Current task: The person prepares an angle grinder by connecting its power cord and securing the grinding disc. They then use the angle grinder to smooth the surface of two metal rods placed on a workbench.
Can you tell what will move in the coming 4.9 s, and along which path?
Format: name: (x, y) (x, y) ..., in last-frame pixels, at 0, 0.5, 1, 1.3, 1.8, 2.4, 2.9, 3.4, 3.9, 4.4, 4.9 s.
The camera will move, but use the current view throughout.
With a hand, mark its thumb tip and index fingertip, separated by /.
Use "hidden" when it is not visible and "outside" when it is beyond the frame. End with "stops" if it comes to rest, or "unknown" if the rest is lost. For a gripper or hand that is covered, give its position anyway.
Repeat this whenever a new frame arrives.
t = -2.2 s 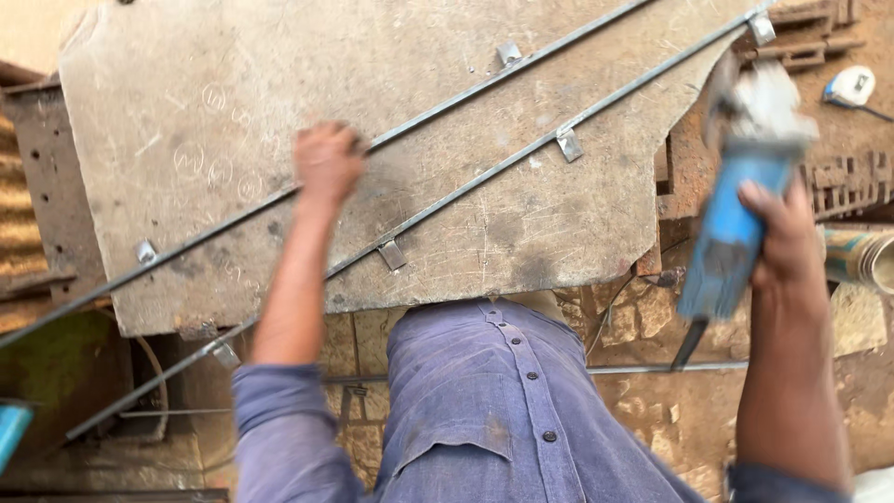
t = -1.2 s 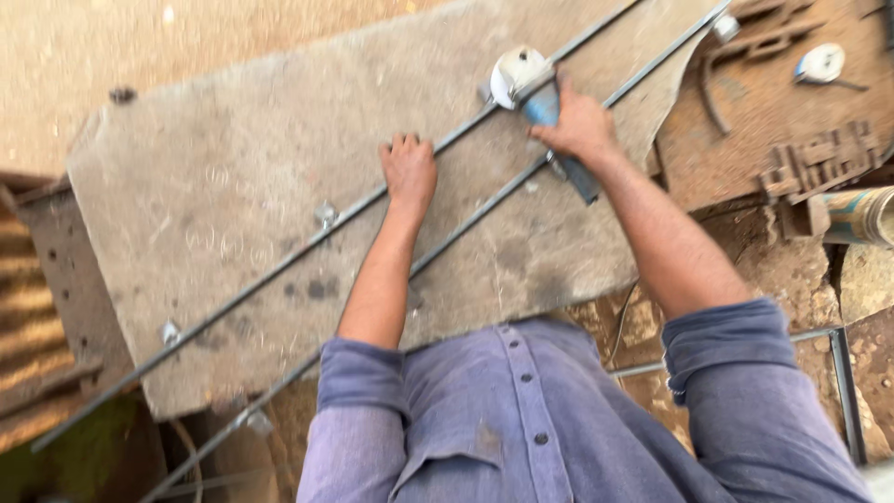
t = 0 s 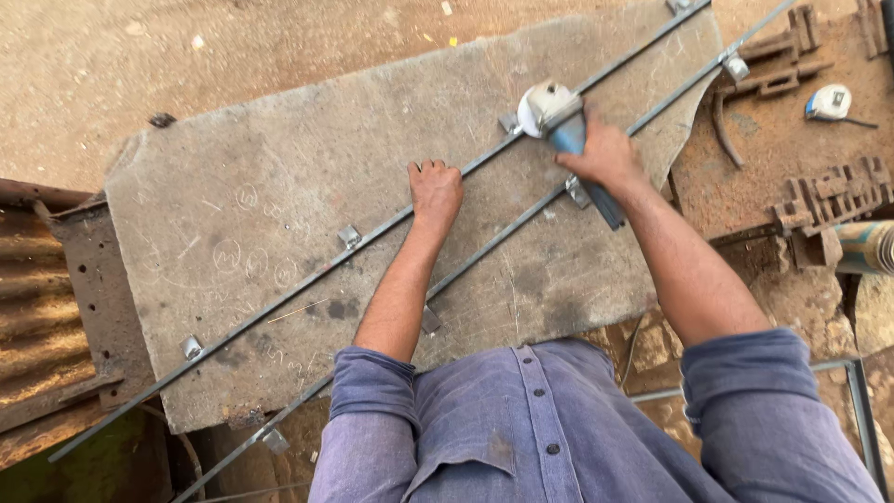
blue angle grinder: (568, 137) (561, 136) (577, 128) (709, 138) (768, 98) (759, 77) (764, 68) (696, 101) (457, 201) (413, 233) (419, 224)
metal rod with welded tabs: (436, 191) (435, 195) (436, 190) (432, 189) (414, 207) (424, 212) (424, 223) (411, 230) (438, 173) (424, 171) (425, 173)
left hand: (447, 181)/(448, 182) (448, 183)/(448, 183) (445, 181)/(446, 180) (444, 186)/(445, 182) (613, 165)/(594, 110) (632, 157)/(609, 98) (630, 152)/(601, 97) (542, 219)/(506, 175) (345, 298)/(291, 286) (346, 292)/(295, 273) (346, 293)/(298, 274)
right hand: (561, 160)/(592, 96) (555, 163)/(584, 98) (567, 156)/(601, 91) (683, 157)/(744, 84) (739, 118)/(826, 57) (734, 95)/(809, 29) (738, 91)/(805, 26) (684, 127)/(731, 57) (461, 230)/(444, 157) (417, 254)/(397, 188) (415, 253)/(407, 180)

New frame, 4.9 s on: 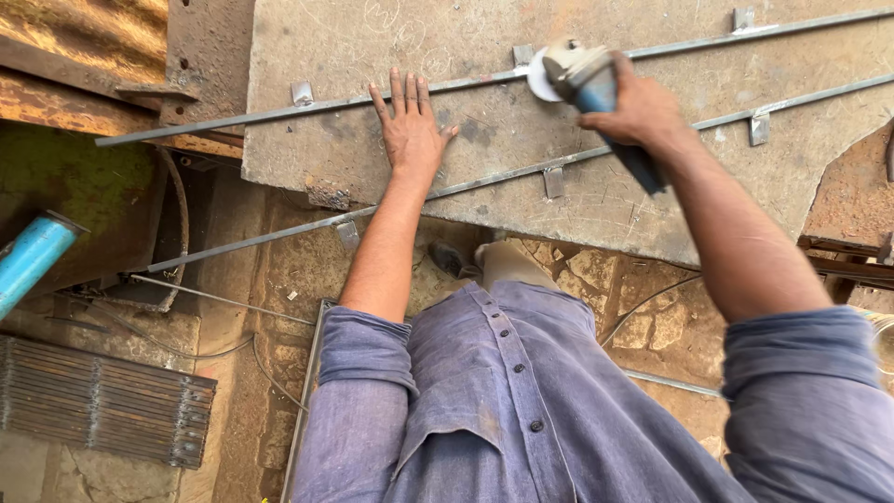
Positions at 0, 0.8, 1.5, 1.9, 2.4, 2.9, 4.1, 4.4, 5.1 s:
blue angle grinder: (598, 101) (583, 129) (390, 122) (387, 119) (465, 129) (403, 125) (589, 122) (604, 120) (710, 123)
metal rod with welded tabs: (636, 54) (558, 87) (523, 68) (522, 64) (538, 54) (520, 54) (639, 65) (660, 66) (655, 67)
left hand: (458, 128)/(420, 77) (243, 97)/(210, 109) (246, 113)/(233, 109) (253, 112)/(239, 105) (256, 119)/(234, 113) (244, 116)/(218, 103) (257, 110)/(239, 106) (256, 106)/(238, 112) (250, 64)/(228, 64)
right hand: (575, 126)/(616, 49) (565, 156)/(596, 76) (375, 152)/(392, 73) (371, 146)/(399, 76) (437, 143)/(484, 69) (389, 150)/(418, 69) (565, 132)/(632, 97) (579, 136)/(645, 94) (681, 134)/(758, 100)

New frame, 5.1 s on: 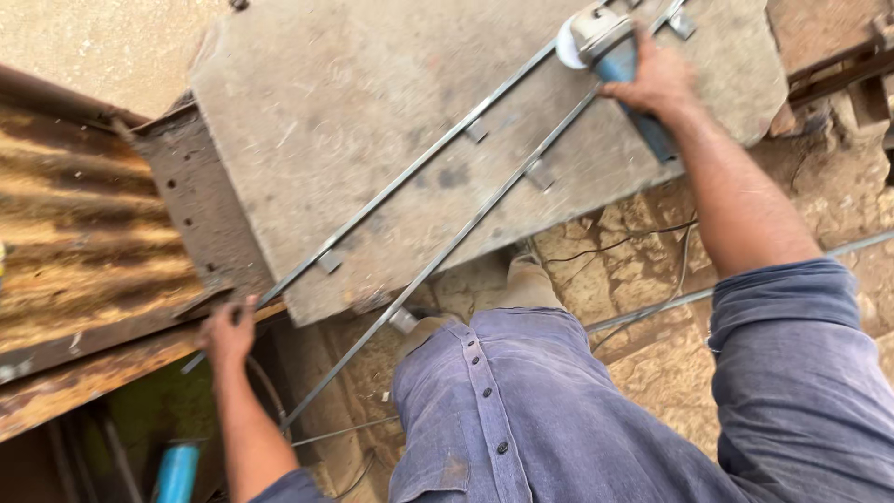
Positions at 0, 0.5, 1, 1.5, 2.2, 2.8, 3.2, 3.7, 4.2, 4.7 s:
blue angle grinder: (619, 70) (673, 49) (643, 29) (646, 28) (722, 0) outside outside outside outside (715, 60)
metal rod with welded tabs: (542, 56) (544, 66) (555, 34) (550, 37) (551, 51) (561, 67) (552, 87) (588, 81) (337, 392) (337, 392)
left hand: (256, 296)/(243, 303) (523, 121)/(508, 89) (573, 93)/(544, 48) (576, 95)/(540, 47) (575, 88)/(544, 45) (655, 15)/outside (654, 16)/(651, 13) (672, 33)/(660, 17) (636, 294)/(623, 301) (651, 308)/(642, 306)
right hand: (601, 96)/(643, 23) (656, 66)/(704, 5) (630, 55)/outside (632, 51)/outside (710, 15)/outside outside outside outside (665, 4)/(658, 29) (731, 19)/(672, 54)

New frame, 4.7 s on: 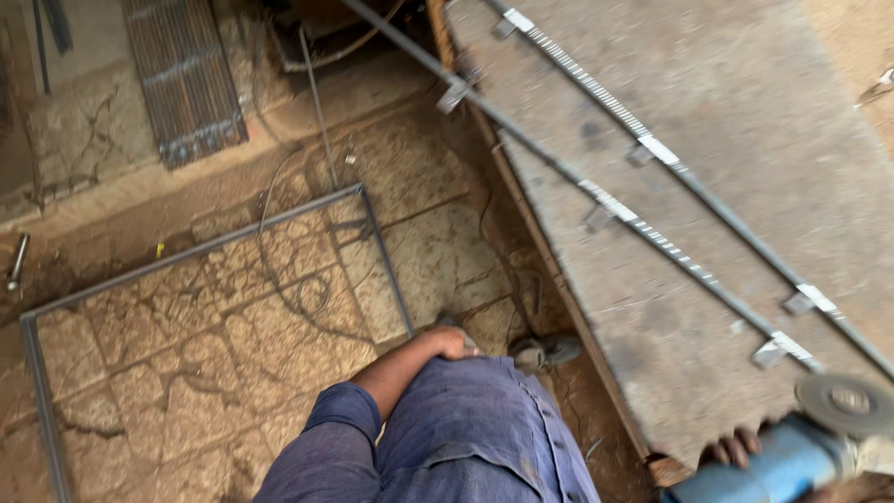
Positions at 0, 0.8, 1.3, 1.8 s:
blue angle grinder: (775, 464) (594, 18) outside outside
left hand: (481, 354)/(479, 351) (432, 172)/(434, 180) outside outside
right hand: (834, 483)/(789, 423) outside/(588, 2) outside outside

